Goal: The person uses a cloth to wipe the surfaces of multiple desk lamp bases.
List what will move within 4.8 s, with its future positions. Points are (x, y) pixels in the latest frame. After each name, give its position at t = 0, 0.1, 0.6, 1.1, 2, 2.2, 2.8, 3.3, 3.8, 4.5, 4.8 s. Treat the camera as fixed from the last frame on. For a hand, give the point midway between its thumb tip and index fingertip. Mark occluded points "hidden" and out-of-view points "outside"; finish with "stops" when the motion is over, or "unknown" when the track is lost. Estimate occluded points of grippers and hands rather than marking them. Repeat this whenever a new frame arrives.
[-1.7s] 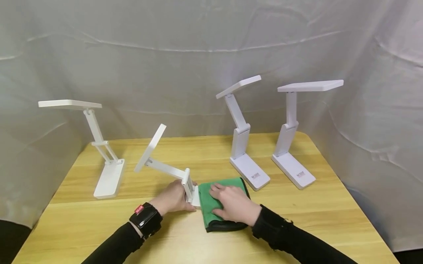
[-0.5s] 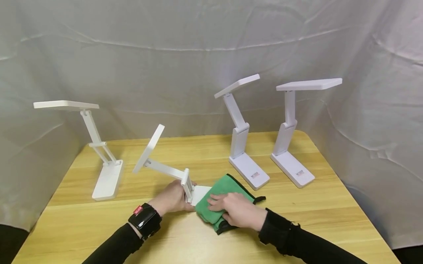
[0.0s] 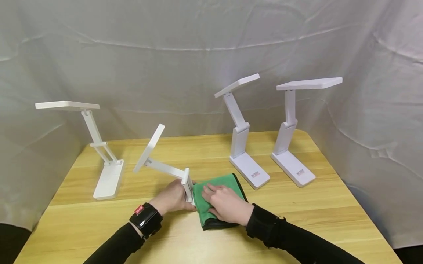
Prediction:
white folding desk lamp: (180, 175) (181, 174) (182, 172) (180, 163) stops
green cloth with black trim: (219, 201) (220, 201) (229, 207) (225, 214) (221, 215) (222, 213) (221, 212) (210, 201) (221, 212) (220, 211) (216, 207)
left hand: (199, 198) (199, 198) (196, 196) (194, 190) (192, 189) (192, 189) (191, 189) (188, 184) stops
right hand: (206, 202) (209, 206) (219, 200) (215, 213) (208, 208) (209, 201) (209, 200) (203, 192) (209, 199) (207, 199) (205, 197)

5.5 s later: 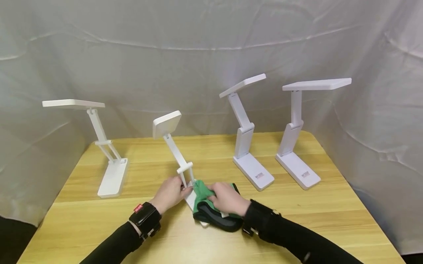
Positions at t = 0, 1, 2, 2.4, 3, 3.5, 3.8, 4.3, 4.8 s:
green cloth with black trim: (217, 205) (221, 210) (226, 218) (216, 207) (225, 225) (223, 227) (229, 224) (231, 223) (232, 219)
right hand: (207, 197) (209, 200) (213, 206) (206, 198) (215, 213) (212, 216) (215, 216) (219, 214) (217, 211)

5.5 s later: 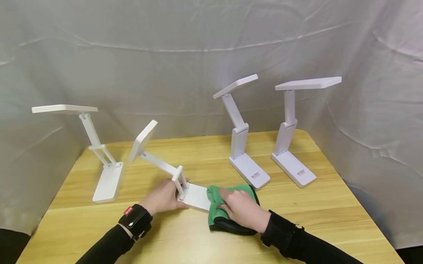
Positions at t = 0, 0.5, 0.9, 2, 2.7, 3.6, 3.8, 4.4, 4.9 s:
green cloth with black trim: (232, 209) (222, 200) (228, 199) (215, 200) (218, 196) (221, 196) (234, 196) stops
right hand: (220, 203) (207, 198) (215, 196) (202, 199) (202, 199) (208, 196) (221, 197) stops

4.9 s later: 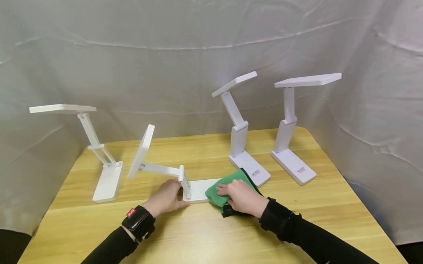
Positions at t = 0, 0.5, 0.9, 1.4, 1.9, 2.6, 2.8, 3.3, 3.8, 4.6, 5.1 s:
white folding desk lamp: (176, 172) (176, 172) (176, 172) (176, 172) (176, 172) (176, 172) (176, 172) (176, 172) (174, 172) (155, 159) (157, 150)
green cloth with black trim: (235, 193) (234, 193) (233, 197) (233, 196) (233, 195) (230, 188) (224, 186) (222, 193) (236, 207) (224, 198) (221, 197)
left hand: (192, 197) (191, 197) (191, 198) (191, 197) (191, 197) (192, 197) (192, 196) (190, 195) (186, 196) (161, 189) (183, 199)
right hand: (223, 195) (221, 194) (222, 188) (222, 187) (221, 188) (217, 180) (210, 182) (207, 194) (224, 196) (224, 183) (221, 182)

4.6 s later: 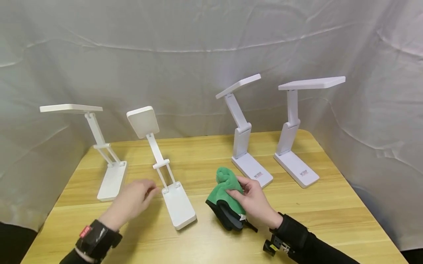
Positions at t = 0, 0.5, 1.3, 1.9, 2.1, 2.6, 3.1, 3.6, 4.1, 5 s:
white folding desk lamp: (159, 159) (161, 150) (164, 155) (143, 146) (139, 140) stops
green cloth with black trim: (227, 199) (224, 198) (226, 199) (224, 199) (223, 200) (222, 200) (243, 193) (259, 190) (264, 173) (215, 215)
lavender folding desk lamp: (243, 131) (243, 131) (243, 131) (243, 131) (243, 131) (243, 131) (243, 131) (243, 131) (218, 149) (201, 155)
left hand: (165, 189) (186, 199) (185, 211) (160, 198) (154, 191) (153, 185) (196, 158) (245, 135) (222, 154) (206, 166)
right hand: (227, 184) (224, 183) (226, 183) (225, 183) (225, 184) (224, 184) (246, 179) (264, 174) (266, 163) (209, 218)

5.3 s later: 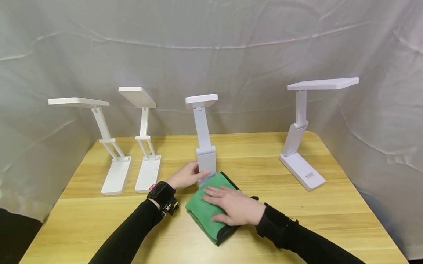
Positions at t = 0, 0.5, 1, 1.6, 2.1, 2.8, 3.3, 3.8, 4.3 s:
green cloth with black trim: (215, 208) (220, 217) (218, 214) (217, 212) (214, 201) (216, 205) (219, 198) (224, 207) (230, 210)
right hand: (207, 207) (212, 219) (210, 213) (209, 212) (206, 201) (208, 204) (211, 191) (221, 195) (226, 199)

